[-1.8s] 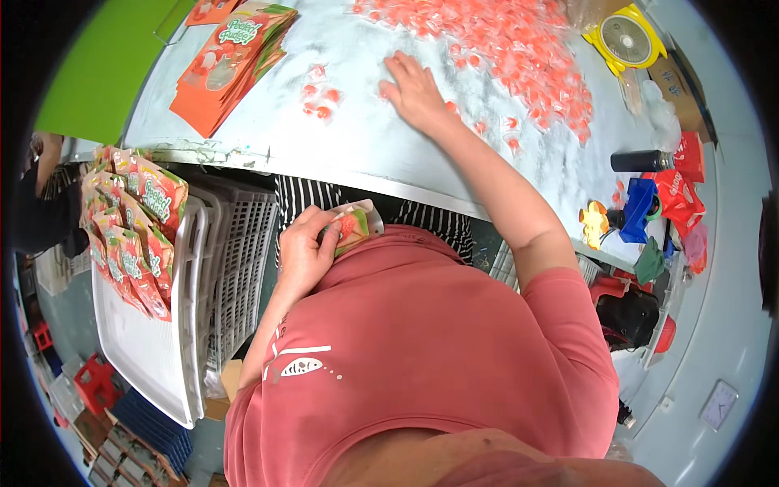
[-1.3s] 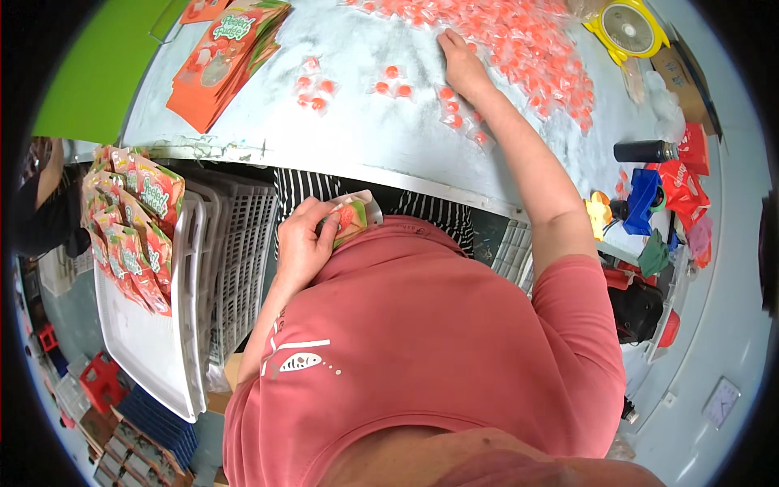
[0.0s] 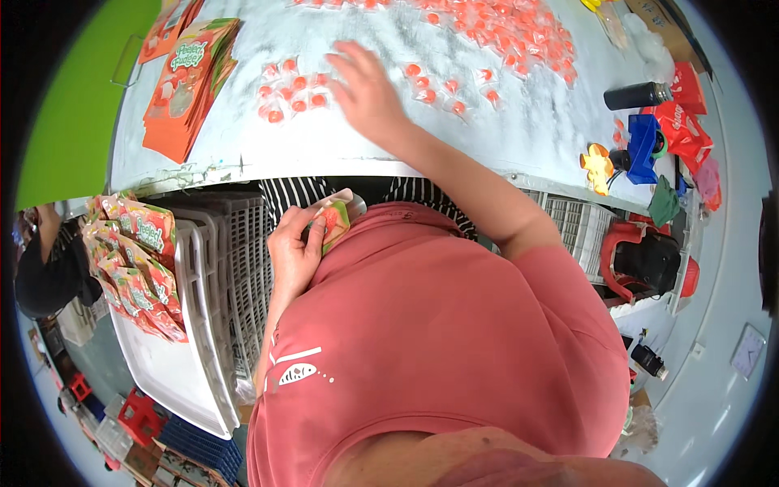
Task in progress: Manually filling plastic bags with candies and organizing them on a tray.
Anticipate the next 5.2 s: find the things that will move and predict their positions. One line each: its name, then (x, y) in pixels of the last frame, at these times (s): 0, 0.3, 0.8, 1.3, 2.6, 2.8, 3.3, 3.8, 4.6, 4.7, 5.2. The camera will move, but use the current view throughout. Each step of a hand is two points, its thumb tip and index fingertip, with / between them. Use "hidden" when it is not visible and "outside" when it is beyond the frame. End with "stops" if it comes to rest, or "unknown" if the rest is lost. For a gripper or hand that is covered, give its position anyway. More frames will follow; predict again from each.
wrapped red candy: hidden hidden hidden hidden hidden hidden (412, 90) (413, 82) (446, 70) (446, 73) (444, 78)
right hand: (332, 83)/(330, 58) (441, 89)/(439, 68) (371, 96)/(375, 69) (463, 82)/(472, 64) (461, 20)/(462, 18) (443, 43)/(438, 29) (424, 101)/(415, 77) (403, 89)/(404, 79) (454, 66)/(446, 60) (455, 68)/(446, 63) (453, 77)/(446, 64)

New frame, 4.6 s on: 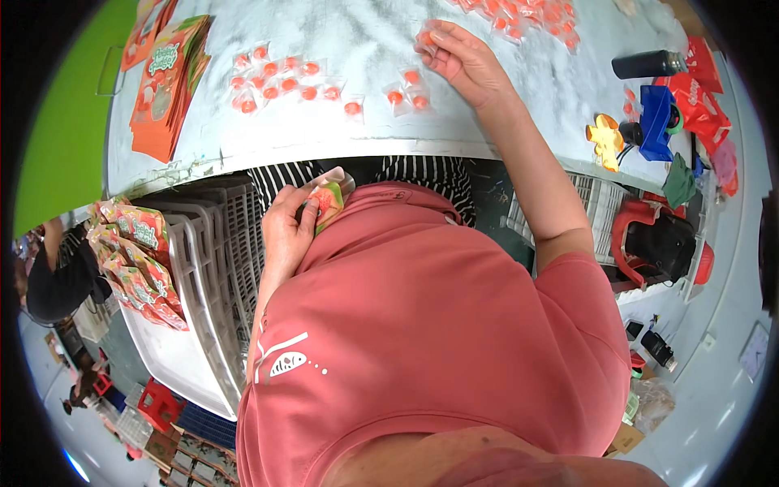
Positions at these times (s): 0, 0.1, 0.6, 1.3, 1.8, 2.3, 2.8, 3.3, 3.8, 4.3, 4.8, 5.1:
wrapped red candy: (427, 39) (428, 41) (424, 47) (426, 58) (521, 69) (571, 53) hidden hidden hidden hidden hidden hidden
wrapped red candy: hidden hidden hidden hidden hidden hidden hidden (456, 66) (465, 64) (455, 72) (430, 83) hidden
right hand: (435, 34)/(427, 28) (437, 36)/(428, 31) (433, 45)/(426, 32) (433, 56)/(427, 44) (526, 64)/(520, 58) (576, 62)/(575, 52) (493, 28)/(495, 18) (498, 74)/(496, 62) (472, 65)/(465, 54) (467, 74)/(456, 63) (418, 91)/(422, 65) (397, 103)/(399, 76)

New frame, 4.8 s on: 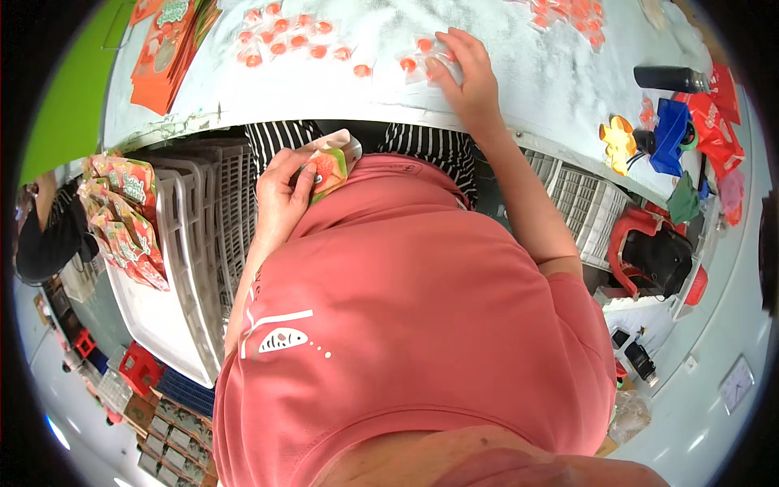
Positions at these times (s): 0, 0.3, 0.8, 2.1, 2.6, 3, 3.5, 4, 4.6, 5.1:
orange Peeled Fudge pouch: (329, 164) (329, 164) (326, 167) (227, 128) (237, 106) (257, 88) (269, 74) (275, 67) (169, 87) (164, 111)
small handful of wrapped red candies: hidden hidden hidden (313, 34) (325, 12) (283, 29) hidden hidden hidden hidden
handful of wrapped red candies: hidden hidden hidden (195, 16) (195, 16) (195, 16) (195, 16) (195, 16) (195, 16) (209, 48)
left hand: (312, 165)/(314, 159) (313, 164)/(315, 157) (311, 167)/(314, 161) (212, 135)/(208, 122) (219, 111)/(216, 97) (239, 87)/(238, 75) (251, 66)/(249, 56) (259, 60)/(258, 49) (157, 116)/(151, 106) (158, 135)/(152, 125)
right hand: (433, 63)/(441, 38) (410, 72)/(415, 45) (389, 80)/(393, 41) (314, 52)/(303, 41) (309, 34)/(303, 26) (271, 45)/(273, 35) (274, 6)/(284, 6) outside (328, 58)/(333, 6) (273, 72)/(247, 43)

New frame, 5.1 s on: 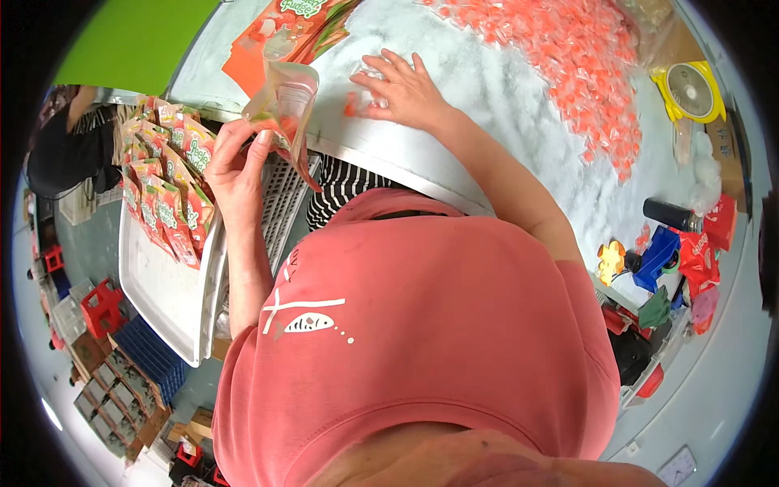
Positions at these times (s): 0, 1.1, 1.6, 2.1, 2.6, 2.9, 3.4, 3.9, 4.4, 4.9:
orange Peeled Fudge pouch: (284, 116) (369, 117) (381, 118) (391, 125) (399, 130) (273, 97) (281, 122) (369, 122) (387, 133) (379, 140)
handful of wrapped red candies: (368, 97) (466, 51) (508, 82) hidden hidden hidden hidden hidden hidden hidden
pair of wrapped red candies: hidden hidden hidden hidden hidden (340, 114) (358, 104) (378, 75) hidden hidden
left hand: (269, 135)/(267, 123) (357, 98)/(357, 82) (364, 98)/(365, 83) (374, 107)/(376, 90) (369, 122)/(375, 107) (249, 129)/(245, 121) (255, 141)/(249, 129) (347, 111)/(347, 93) (371, 120)/(373, 103) (368, 115)/(384, 114)
right hand: (368, 113)/(357, 76) (422, 9)/(419, 5) (422, 53)/(419, 45) (426, 71)/(410, 60) (416, 146)/(407, 108) (414, 90)/(414, 68) (358, 100)/(361, 97) (381, 51)/(375, 47) (411, 117)/(403, 95) (414, 149)/(408, 131)

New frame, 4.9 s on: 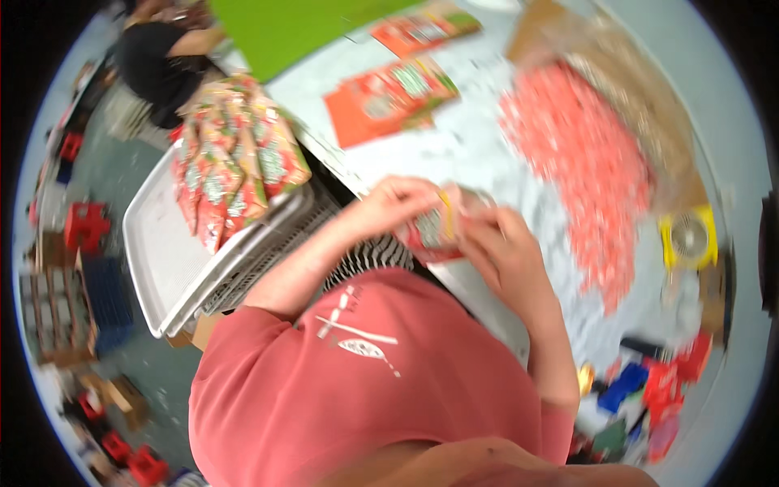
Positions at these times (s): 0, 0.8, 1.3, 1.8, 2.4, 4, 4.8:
orange Peeled Fudge pouch: (438, 224) (437, 242) (438, 248) (447, 251) (449, 242) (452, 263) (490, 270)
left hand: (435, 201)/(444, 205) (433, 226)/(446, 222) (430, 230)/(444, 226) (436, 234)/(450, 230) (429, 226)/(441, 222) (450, 243)/(451, 244) (481, 223)/(485, 237)
right hand: (465, 241)/(467, 226) (441, 288)/(438, 254) (443, 287)/(453, 265) (447, 287)/(450, 259) (468, 289)/(481, 267) (483, 257)/(488, 252) (524, 273)/(516, 270)

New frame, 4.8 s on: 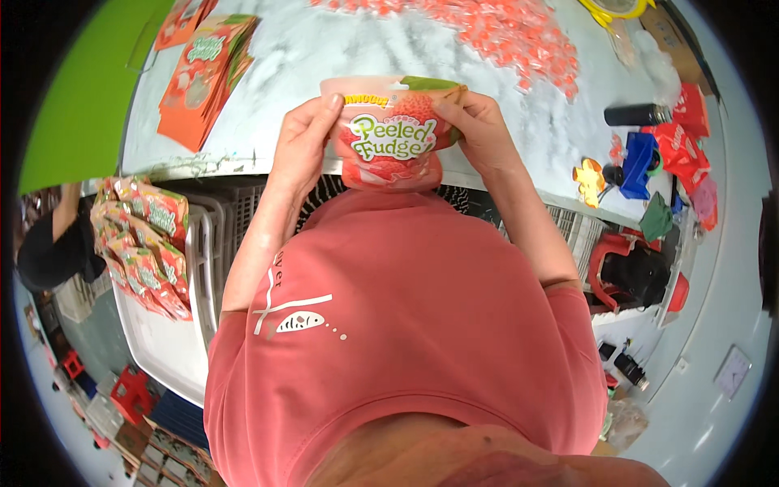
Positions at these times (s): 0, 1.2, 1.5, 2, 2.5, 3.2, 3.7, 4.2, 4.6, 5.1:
orange Peeled Fudge pouch: (392, 134) (320, 145) (165, 239) (132, 305) (127, 282) (121, 260) (117, 273) (106, 303) hidden hidden
orange Peeled Fudge pouch: (201, 73) (201, 73) (201, 73) (201, 73) (201, 73) (216, 66) (231, 50) (240, 81) (273, 123) (299, 141)
left hand: (339, 101)/(360, 108) (284, 128)/(298, 125) (164, 213)/(174, 200) (112, 302)/(112, 296) (125, 292)/(130, 286) (119, 274)/(123, 269) (132, 278)/(131, 280) (177, 202)/(163, 192) (324, 124)/(304, 129) (344, 140)/(333, 150)
right hand: (433, 109)/(425, 113) (396, 140)/(387, 128) (361, 131)/(353, 128) (324, 153)/(319, 155) (302, 117)/(302, 121) (242, 43)/(249, 14) (272, 20)/outside (302, 35)/(303, 41) (338, 127)/(339, 129) (362, 127)/(366, 130)

